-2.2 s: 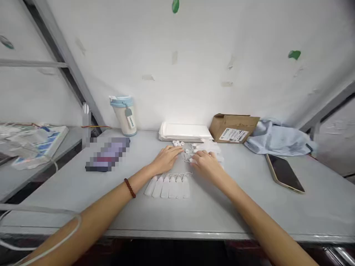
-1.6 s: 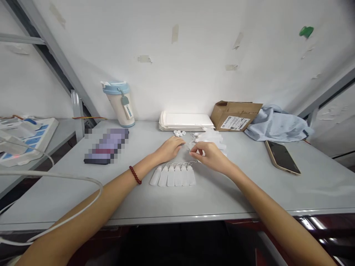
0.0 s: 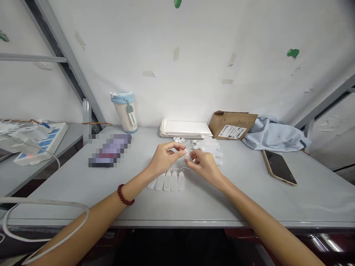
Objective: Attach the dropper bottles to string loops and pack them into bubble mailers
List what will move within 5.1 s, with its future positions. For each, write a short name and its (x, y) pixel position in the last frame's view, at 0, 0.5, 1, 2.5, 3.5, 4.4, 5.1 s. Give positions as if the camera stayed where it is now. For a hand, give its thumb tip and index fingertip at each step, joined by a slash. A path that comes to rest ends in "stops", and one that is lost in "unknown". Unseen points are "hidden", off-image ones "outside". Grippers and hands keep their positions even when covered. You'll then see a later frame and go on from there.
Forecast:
left hand: (187, 151)/(185, 150) (186, 150)/(186, 150) (185, 149)/(183, 157) (185, 148)/(181, 156) (187, 151)/(187, 154) (185, 149)/(180, 155) (188, 150)/(183, 155)
right hand: (187, 160)/(191, 161) (188, 159)/(191, 159) (188, 158)/(188, 156) (187, 157)/(189, 152) (194, 149)/(193, 150) (189, 156)/(189, 152) (192, 149)/(190, 155)

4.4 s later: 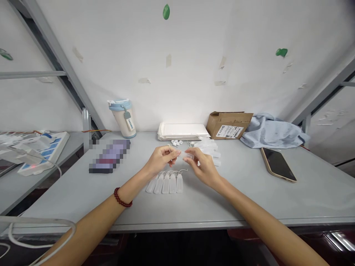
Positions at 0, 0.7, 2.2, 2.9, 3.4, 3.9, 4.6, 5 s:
translucent dropper bottle: (186, 156) (186, 155) (186, 156) (200, 137) (200, 144) hidden hidden hidden
translucent dropper bottle: (179, 184) (179, 184) (179, 184) (179, 184) (179, 184) (179, 184) (182, 185) (182, 177)
small white cap: (180, 154) (181, 154) (180, 156) (194, 135) hidden hidden hidden hidden
left hand: (181, 152)/(177, 158) (183, 153)/(179, 158) (181, 153)/(175, 164) (171, 148)/(173, 143) (165, 151)/(177, 146) (166, 152)/(176, 150) (166, 152)/(173, 153) (163, 155)/(169, 150)
right hand: (185, 158)/(185, 154) (187, 152)/(186, 157) (188, 156)/(184, 155) (203, 139)/(200, 135) (201, 149)/(196, 144) (197, 156)/(189, 154) (182, 184)/(179, 189) (183, 177)/(180, 181)

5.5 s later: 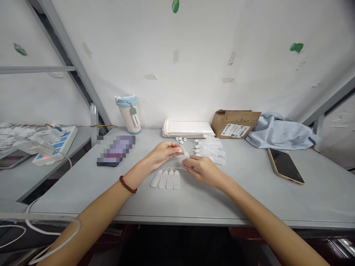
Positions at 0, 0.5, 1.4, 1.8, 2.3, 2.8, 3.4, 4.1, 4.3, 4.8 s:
translucent dropper bottle: (186, 158) (185, 161) (188, 154) (187, 154) (190, 154) (189, 153) (189, 154) (190, 154) (189, 151) (189, 152)
left hand: (182, 149)/(182, 150) (187, 151)/(186, 151) (184, 149)/(183, 142) (187, 147)/(185, 152) (188, 154)/(188, 151) (186, 148)/(182, 159) (188, 150)/(186, 159) (188, 154)/(189, 157) (186, 150)/(185, 156) (185, 147)/(183, 157)
right hand: (187, 167)/(183, 168) (187, 170)/(183, 172) (191, 153)/(193, 154) (191, 153)/(192, 154) (192, 151)/(193, 154) (192, 151)/(193, 153) (192, 149)/(193, 153) (193, 149)/(193, 154) (190, 153)/(189, 149) (191, 154)/(188, 150)

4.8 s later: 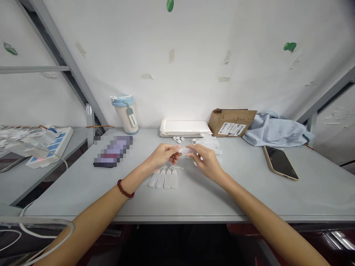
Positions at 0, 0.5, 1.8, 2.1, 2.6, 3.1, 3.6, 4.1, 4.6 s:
translucent dropper bottle: (186, 151) (188, 153) (189, 154) (189, 149) (210, 138) (209, 137) hidden hidden hidden
translucent dropper bottle: (174, 180) (174, 180) (174, 180) (174, 180) (174, 180) (174, 180) (174, 181) (177, 177) (182, 154)
small white cap: (181, 150) (184, 153) (185, 154) (184, 150) (204, 135) hidden hidden hidden hidden
left hand: (182, 146)/(181, 157) (187, 154)/(185, 156) (188, 155)/(184, 163) (183, 153)/(185, 152) (177, 150)/(182, 143) (177, 151)/(179, 147) (180, 150)/(186, 145) (177, 149)/(181, 151) (177, 147)/(179, 146)
right hand: (188, 154)/(185, 149) (191, 149)/(192, 159) (190, 148)/(199, 159) (193, 145)/(191, 147) (208, 139)/(205, 137) (203, 147)/(202, 147) (169, 181)/(169, 178) (171, 184)/(175, 183) (183, 163)/(179, 164)

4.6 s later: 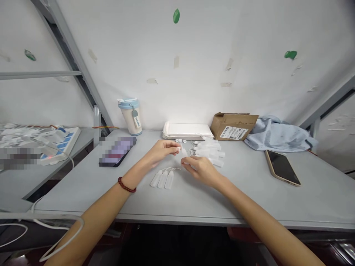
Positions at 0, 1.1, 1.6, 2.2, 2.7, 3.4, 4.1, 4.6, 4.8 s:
left hand: (180, 149)/(181, 148) (183, 151)/(181, 150) (183, 151)/(175, 146) (184, 146)/(182, 156) (184, 152)/(187, 152) (184, 152)/(185, 154) (185, 150)/(183, 156) (187, 151)/(186, 156) (186, 149)/(183, 161)
right hand: (185, 164)/(181, 166) (192, 150)/(191, 152) (192, 149)/(190, 155) (192, 150)/(191, 152) (193, 148)/(192, 152) (194, 148)/(193, 152) (189, 154)/(188, 151) (192, 150)/(190, 153) (192, 149)/(190, 154)

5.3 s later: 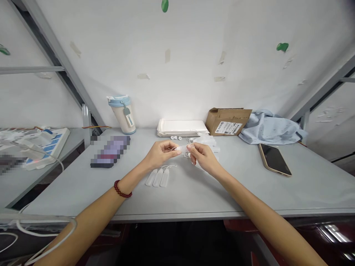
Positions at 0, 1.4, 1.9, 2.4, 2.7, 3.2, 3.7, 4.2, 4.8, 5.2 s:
translucent dropper bottle: (184, 149) (183, 152) (185, 147) (203, 136) (203, 137) hidden hidden hidden hidden hidden
translucent dropper bottle: (165, 178) (165, 178) (165, 178) (165, 178) (165, 178) (166, 175) (173, 165) (177, 151) (178, 154) (181, 150)
small white cap: hidden hidden hidden hidden hidden hidden (165, 141) (173, 143) (174, 149) (176, 146)
left hand: (182, 152)/(180, 151) (182, 152)/(181, 159) (178, 150)/(178, 146) (174, 146)/(177, 138) (172, 146)/(176, 140) (167, 144)/(173, 142) (170, 144)/(171, 140) (175, 141)/(174, 148) (178, 144)/(172, 153) (179, 144)/(176, 151)
right hand: (187, 145)/(193, 157) (184, 151)/(195, 159) (187, 148)/(189, 150) (198, 142)/(199, 143) (176, 163)/(175, 157) (164, 191)/(165, 186) (172, 174)/(171, 176) (179, 163)/(176, 164) (184, 158)/(186, 156) (187, 152)/(188, 151)

